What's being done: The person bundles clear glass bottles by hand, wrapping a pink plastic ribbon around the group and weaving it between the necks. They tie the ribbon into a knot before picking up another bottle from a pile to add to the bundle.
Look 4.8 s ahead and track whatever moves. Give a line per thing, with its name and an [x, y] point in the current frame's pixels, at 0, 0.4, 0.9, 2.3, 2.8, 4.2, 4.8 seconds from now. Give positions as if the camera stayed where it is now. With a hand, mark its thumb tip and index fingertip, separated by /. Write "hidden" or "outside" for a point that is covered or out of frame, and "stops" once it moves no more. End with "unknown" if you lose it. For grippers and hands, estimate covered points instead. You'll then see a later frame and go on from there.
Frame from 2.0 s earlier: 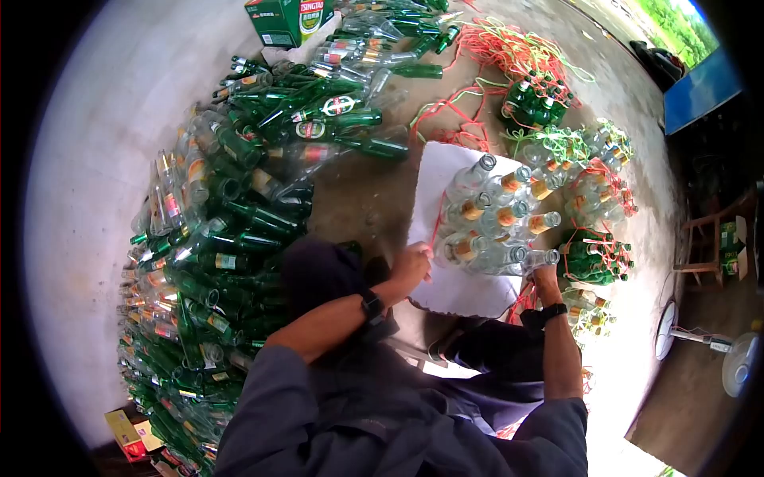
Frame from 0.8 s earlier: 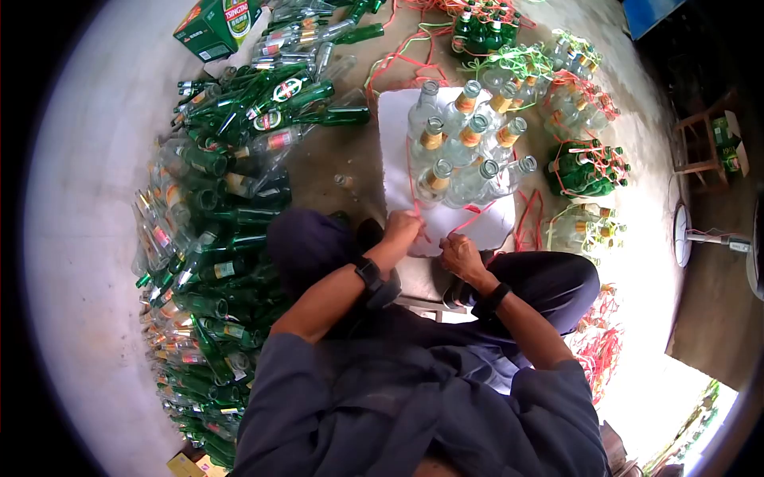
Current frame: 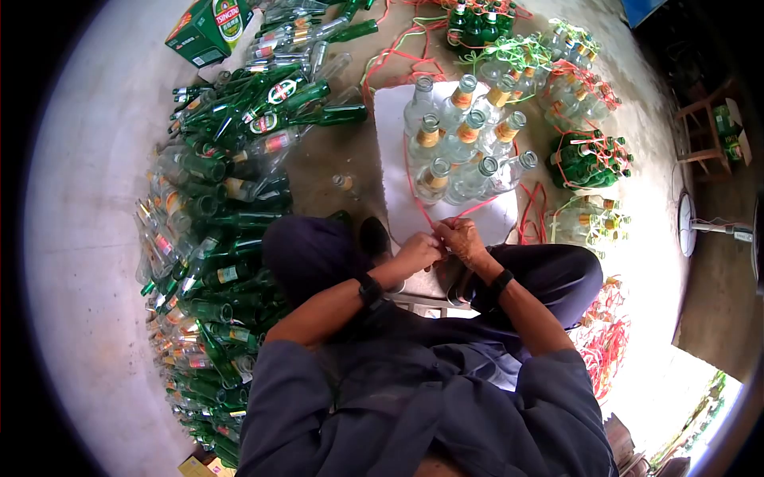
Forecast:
pink plastic ribbon: [432, 223] [432, 223] [430, 225] [432, 220] [429, 215] [426, 214] [447, 207]
left hand: [442, 251]/[443, 256] [442, 253]/[437, 260] [421, 206]/[426, 214] [429, 208]/[429, 213] [421, 202]/[416, 206] [418, 206]/[417, 204] [428, 209]/[427, 209]
right hand: [436, 225]/[436, 231] [435, 228]/[432, 232] [437, 233]/[438, 237] [429, 247]/[422, 236] [443, 221]/[434, 225] [432, 237]/[431, 237] [450, 201]/[438, 205]

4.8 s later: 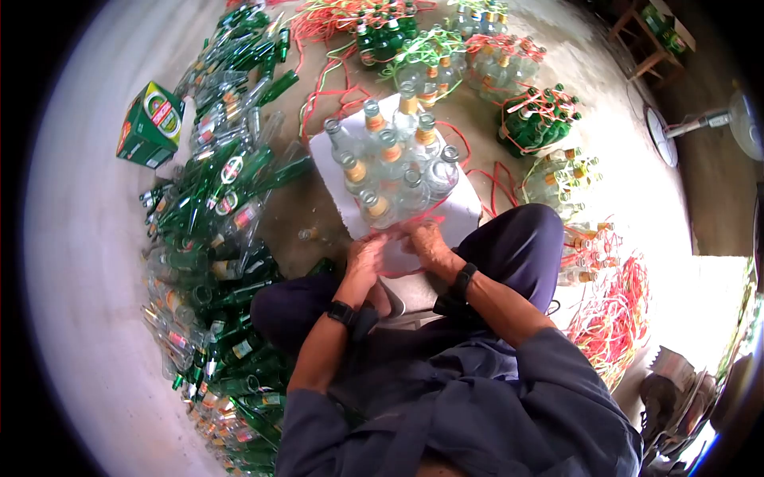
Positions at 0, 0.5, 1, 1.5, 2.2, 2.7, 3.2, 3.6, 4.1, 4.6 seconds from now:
left hand: [387, 233]/[387, 233] [382, 235]/[379, 240] [385, 237]/[380, 243] [382, 236]/[381, 239] [365, 218]/[365, 220] [362, 217]/[368, 216] [365, 225]/[361, 227] [373, 229]/[376, 235] [371, 227]/[374, 236] [376, 231]/[374, 229]
right hand: [403, 219]/[394, 227] [410, 229]/[408, 234] [410, 233]/[405, 234] [391, 248]/[385, 247] [404, 231]/[403, 237] [404, 236]/[406, 236] [405, 227]/[404, 234] [404, 229]/[404, 235] [400, 223]/[401, 229] [408, 228]/[404, 234]

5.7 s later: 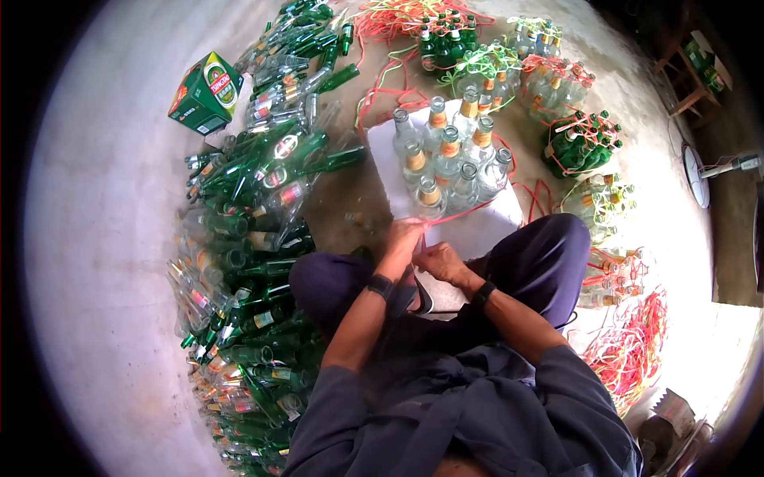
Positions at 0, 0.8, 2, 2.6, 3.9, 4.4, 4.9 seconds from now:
right hand: [418, 263]/[414, 263] [432, 231]/[429, 237] [432, 225]/[430, 231] [430, 221]/[429, 229] [435, 224]/[435, 226] [432, 225]/[430, 229] [431, 230]/[427, 228]

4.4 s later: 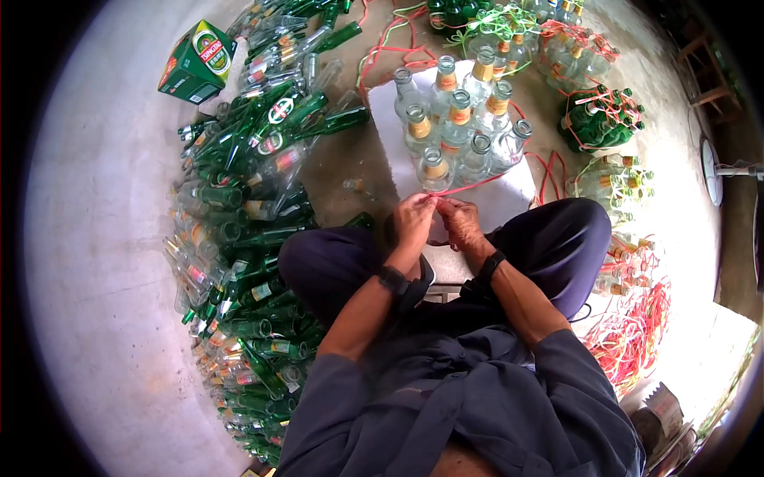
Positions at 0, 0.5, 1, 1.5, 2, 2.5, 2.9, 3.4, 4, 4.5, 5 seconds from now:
left hand: [434, 195]/[434, 194] [430, 197]/[427, 194] [422, 195]/[419, 196] [420, 188]/[422, 192] [419, 190]/[419, 192] [428, 193]/[427, 192] [428, 191]/[428, 192] [420, 196]/[418, 195] [427, 197]/[425, 194] [423, 197]/[423, 197] [421, 198]/[420, 194]
right hand: [437, 198]/[435, 202] [436, 203]/[431, 200] [437, 203]/[439, 209] [439, 201]/[439, 209] [443, 202]/[440, 205] [443, 205]/[443, 204] [438, 210]/[436, 216] [438, 212]/[435, 218] [443, 199]/[434, 206] [440, 211]/[437, 215] [449, 193]/[442, 199]

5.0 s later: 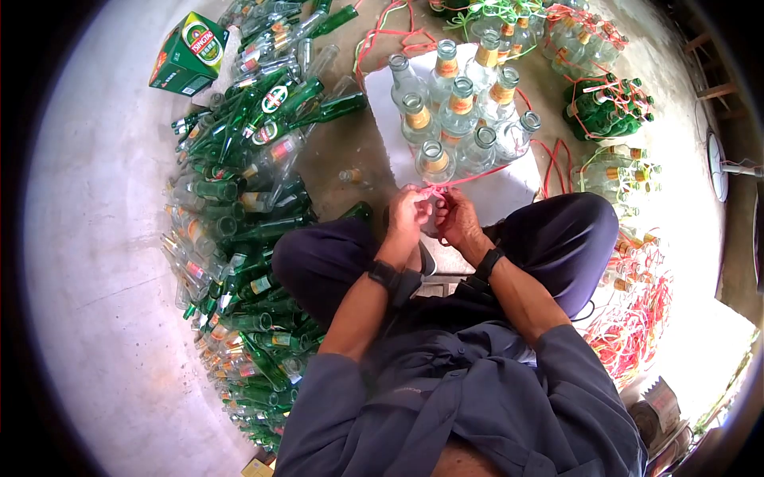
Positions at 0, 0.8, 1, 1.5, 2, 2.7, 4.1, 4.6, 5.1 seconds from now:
left hand: [421, 190]/[419, 186] [426, 188]/[424, 186] [438, 186]/[431, 184] [432, 188]/[431, 186] [427, 186]/[426, 185] stops
right hand: [450, 185]/[443, 190] [440, 194]/[437, 198] [439, 195]/[438, 199] [439, 194]/[438, 199] [441, 191]/[439, 197] [444, 190]/[443, 195] [442, 195]/[440, 202] stops

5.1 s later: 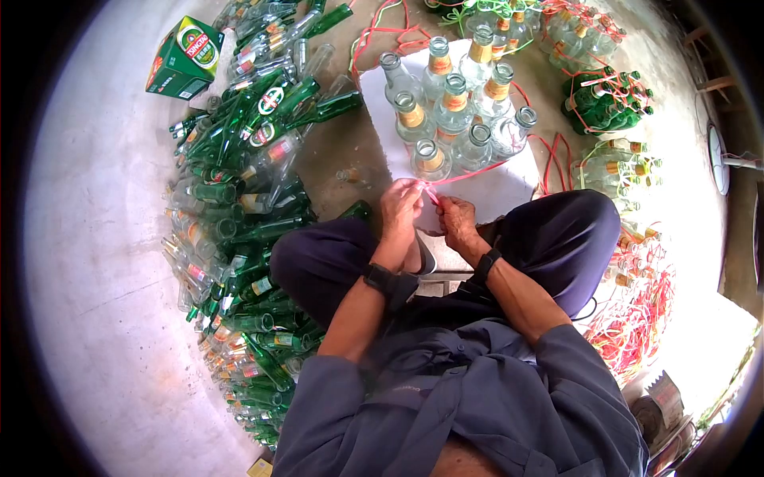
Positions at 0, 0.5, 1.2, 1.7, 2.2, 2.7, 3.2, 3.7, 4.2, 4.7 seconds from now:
left hand: [420, 181]/[420, 180] [412, 184]/[414, 182] [412, 183]/[415, 181] [409, 183]/[414, 181] [422, 191]/[422, 197] [408, 183]/[410, 181] [404, 179]/[405, 179] [409, 181]/[411, 178] [417, 187]/[416, 187] [409, 192]/[408, 191]

